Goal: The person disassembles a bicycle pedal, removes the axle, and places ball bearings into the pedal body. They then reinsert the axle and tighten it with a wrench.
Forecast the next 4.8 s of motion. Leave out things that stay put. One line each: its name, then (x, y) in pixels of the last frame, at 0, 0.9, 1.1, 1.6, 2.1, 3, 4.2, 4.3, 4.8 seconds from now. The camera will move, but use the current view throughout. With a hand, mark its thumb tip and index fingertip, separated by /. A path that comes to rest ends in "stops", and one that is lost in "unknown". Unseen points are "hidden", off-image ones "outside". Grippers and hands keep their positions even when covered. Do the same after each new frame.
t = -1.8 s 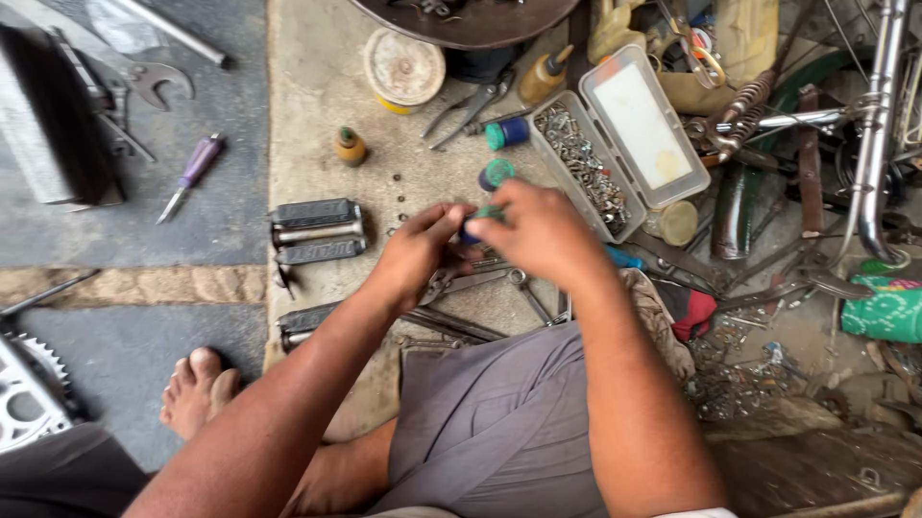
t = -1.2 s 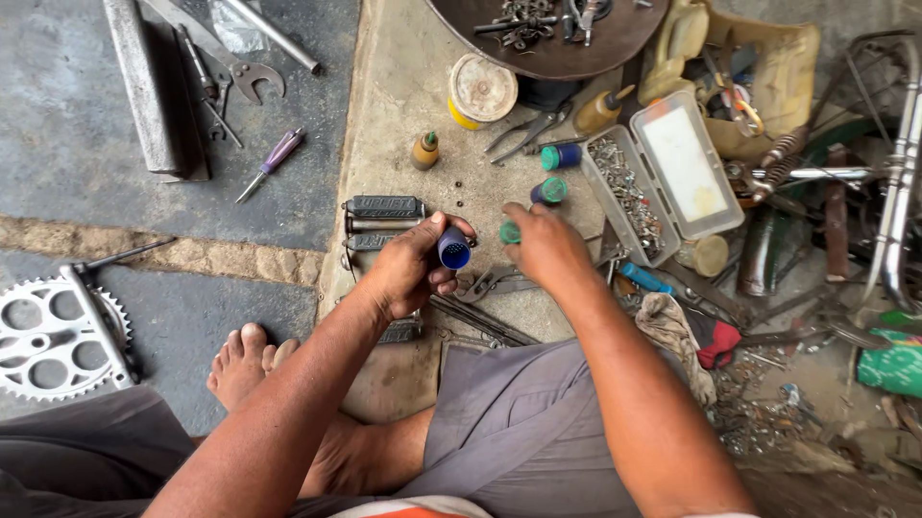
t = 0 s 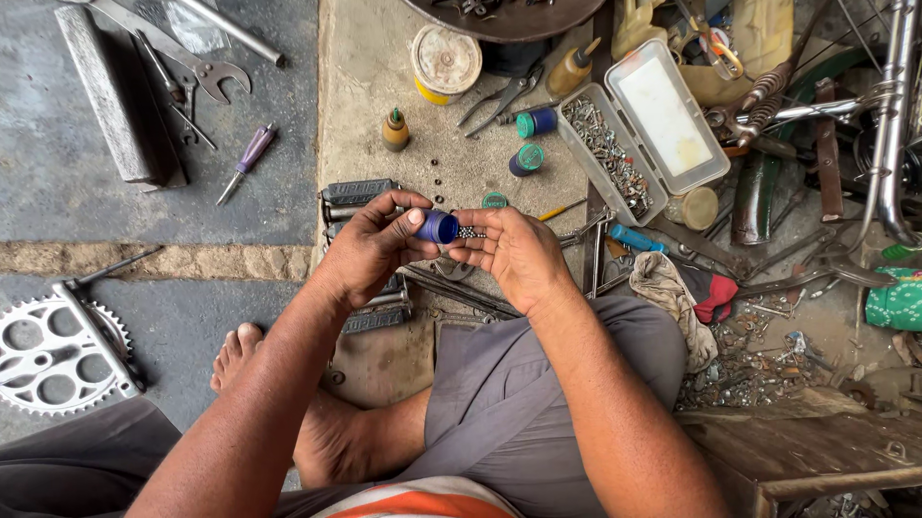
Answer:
small blue plastic container: (436, 226) (469, 181) (485, 164) (492, 176) stops
bunch of steel ball bearings: (471, 232) hidden hidden hidden (539, 195) (530, 200) hidden hidden hidden
black bicycle pedal: (356, 206) (356, 206) (356, 206) (356, 206) (356, 206) (356, 206) (383, 228) (393, 226) (399, 233)
left hand: (416, 212)/(426, 208) (476, 206)/(463, 172) (488, 191)/(480, 156) (432, 196)/(438, 175) (450, 169)/(449, 160) (462, 175)/(447, 173) (395, 273)/(389, 190) (396, 272)/(395, 187) (399, 275)/(406, 193)
right hand: (496, 209)/(464, 216) (530, 190)/(531, 182) (550, 180)/(551, 171) (545, 183)/(543, 177) (548, 173)/(534, 176) (537, 177)/(523, 182) (458, 210)/(450, 205) (444, 220)/(436, 215) (437, 223)/(431, 214)

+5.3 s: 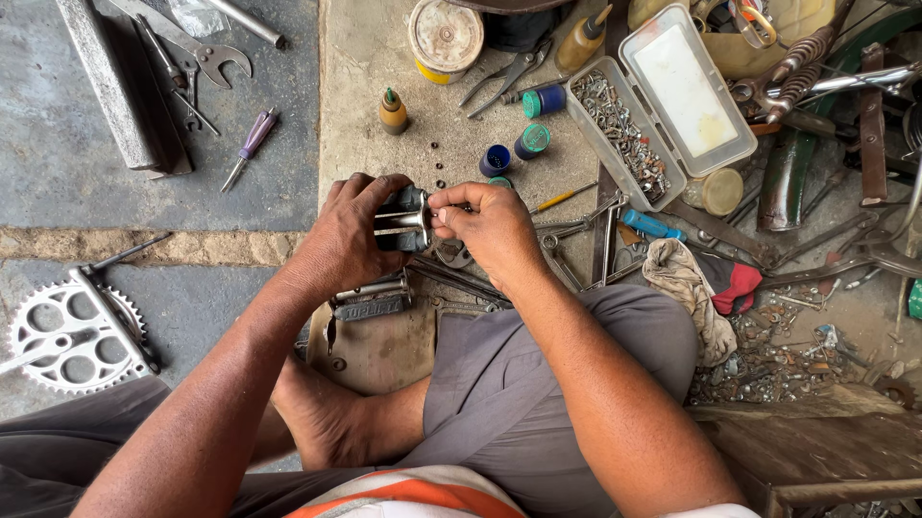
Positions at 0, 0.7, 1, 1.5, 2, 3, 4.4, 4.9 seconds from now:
black bicycle pedal: (398, 220) (396, 228) (394, 233) (396, 231) (396, 232) (383, 247) (375, 266) (373, 267)
left hand: (399, 263)/(406, 181) (401, 276)/(401, 192) (397, 280)/(405, 205) (396, 279)/(410, 195) (399, 280)/(413, 193) (388, 285)/(407, 217) (379, 285)/(406, 255) (373, 289)/(411, 258)
right hand: (440, 210)/(432, 201) (437, 213)/(428, 206) (432, 221)/(425, 210) (430, 219)/(430, 212) (428, 222)/(431, 213) (435, 227)/(423, 218) (426, 236)/(414, 229) (420, 247)/(415, 234)

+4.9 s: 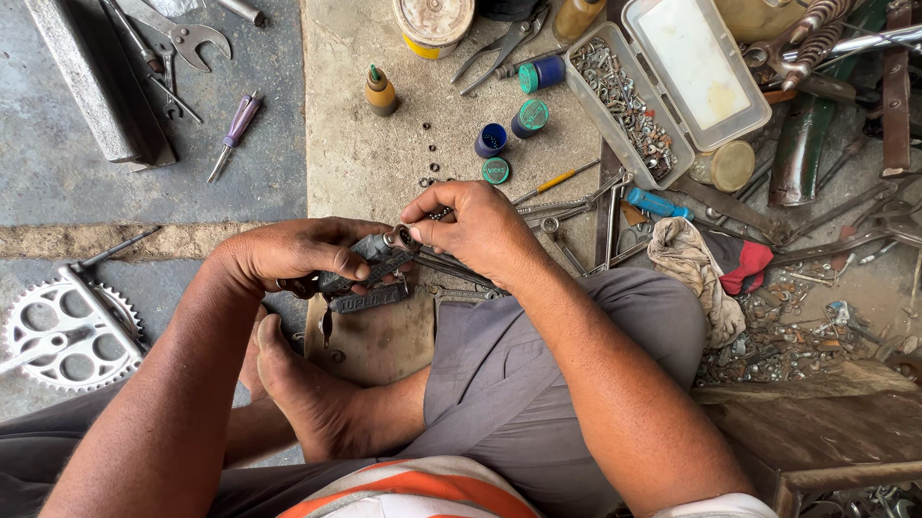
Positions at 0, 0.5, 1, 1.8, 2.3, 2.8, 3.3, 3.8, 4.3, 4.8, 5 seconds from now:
bunch of steel ball bearings: (441, 213) (439, 220) (443, 216) hidden hidden hidden hidden hidden (459, 189) stops
black bicycle pedal: (367, 258) (370, 262) (358, 251) (362, 193) (371, 197) (369, 197) (367, 198) (369, 201) stops
left hand: (368, 280)/(407, 245) (374, 284)/(412, 253) (285, 156)/(377, 233) (345, 169)/(362, 177) (354, 175)/(366, 186) (352, 173)/(363, 183) (353, 174)/(364, 189) (354, 177)/(366, 191) stops
right hand: (414, 235)/(409, 222) (415, 240)/(413, 228) (417, 238)/(406, 224) (435, 191)/(420, 180) (432, 192)/(424, 178) (428, 192)/(421, 180) (439, 187)/(421, 177) (432, 189)/(421, 180) stops

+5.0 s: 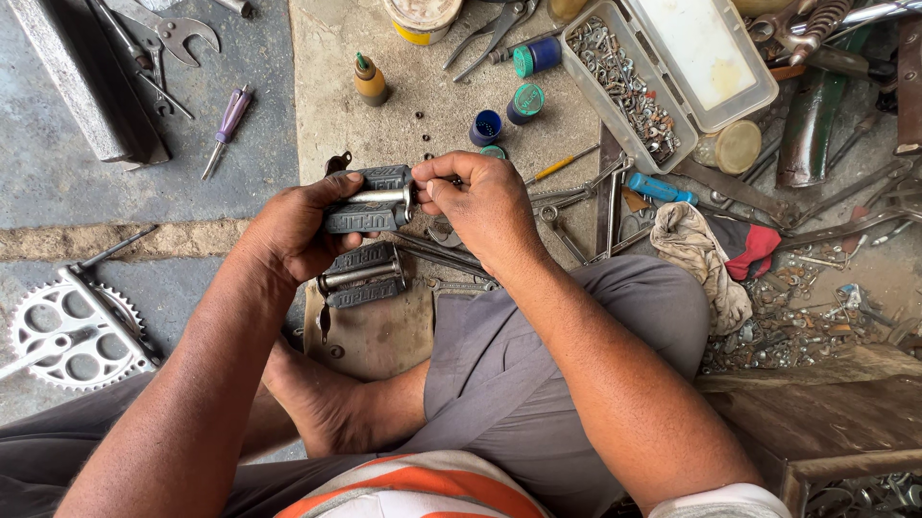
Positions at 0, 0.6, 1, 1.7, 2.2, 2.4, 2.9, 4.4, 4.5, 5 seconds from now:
bunch of steel ball bearings: (454, 180) (454, 178) (449, 183) (429, 201) hidden hidden hidden (438, 208) stops
black bicycle pedal: (366, 199) (367, 198) (362, 199) (364, 216) (367, 216) (374, 214) (386, 211) stops
left hand: (350, 175)/(365, 189) (353, 174)/(367, 187) (351, 170)/(365, 182) (336, 155)/(368, 187) (346, 144)/(382, 181) (350, 146)/(380, 185) (360, 146)/(378, 190) (363, 154)/(384, 188) stops
right hand: (427, 183)/(416, 172) (431, 188)/(422, 179) (414, 193)/(419, 181) (399, 222)/(405, 206) (432, 196)/(425, 191) (439, 190)/(428, 186) (442, 185)/(431, 186) (405, 228)/(413, 187) stops

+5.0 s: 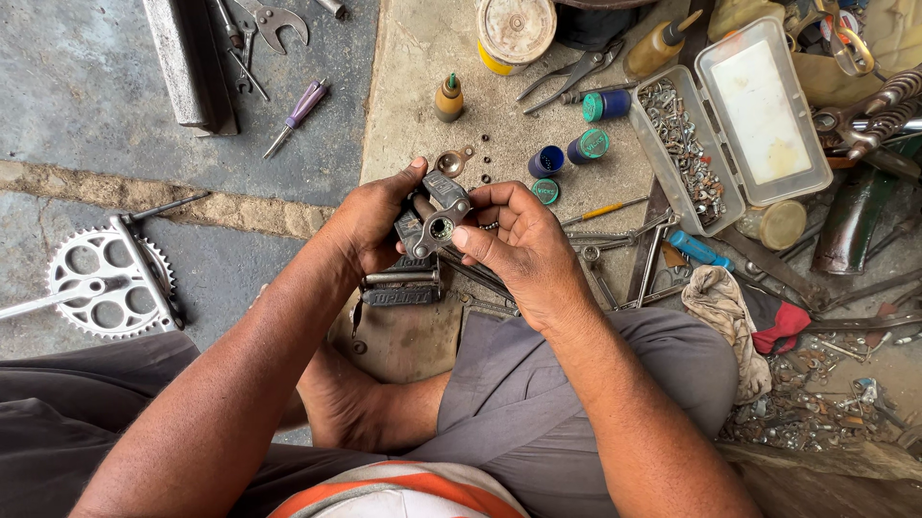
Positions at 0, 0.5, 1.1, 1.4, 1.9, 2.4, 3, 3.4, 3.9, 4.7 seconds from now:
bunch of steel ball bearings: (488, 226) (491, 226) (500, 219) (504, 215) (511, 210) (510, 211) (508, 213) (505, 216) (513, 218) (567, 208)
black bicycle pedal: (431, 216) (430, 216) (419, 212) (422, 211) (415, 210) (413, 211) (414, 213) (416, 218) (432, 215) (452, 212)
left hand: (421, 161)/(435, 193) (419, 161)/(435, 194) (402, 188)/(431, 194) (390, 190)/(424, 204) (382, 194)/(402, 210) (381, 195)/(408, 208) (382, 194)/(411, 208) (389, 196)/(427, 210) (413, 194)/(434, 210) (439, 186)/(446, 203)
right hand: (459, 235)/(468, 202) (463, 229)/(469, 203) (492, 214)/(483, 200) (495, 207)/(487, 196) (487, 205)/(476, 193) (483, 205)/(476, 193) (475, 217)/(475, 202) (473, 222)/(472, 213) (485, 241)/(477, 203) (557, 178)/(543, 177)

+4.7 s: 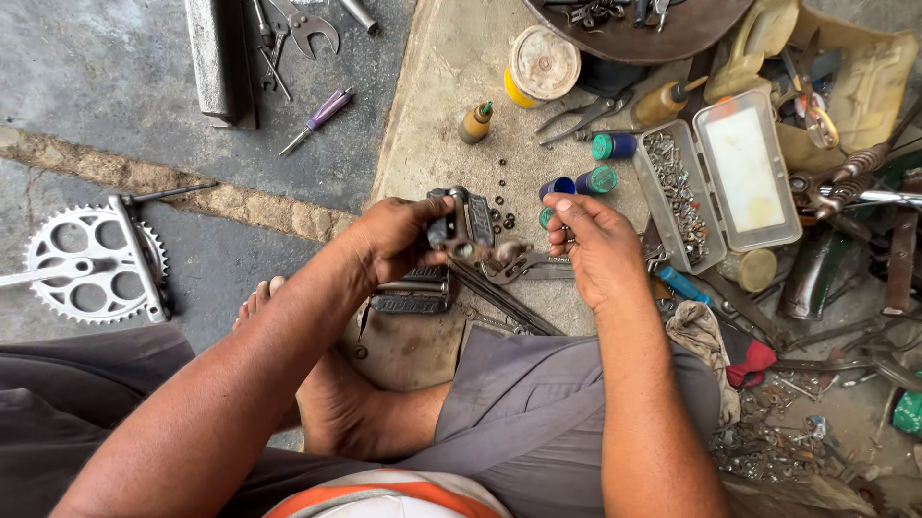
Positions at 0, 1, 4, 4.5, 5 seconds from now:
bunch of steel ball bearings: (569, 235) (548, 244) hidden hidden hidden
black bicycle pedal: (460, 227) (438, 216) (428, 200) stops
left hand: (449, 201)/(453, 218) (445, 209)/(425, 168) unknown
right hand: (562, 206)/(549, 204) (542, 219)/(529, 217) (517, 286)/(501, 287) (522, 287)/(504, 290) (517, 269)/(500, 274)

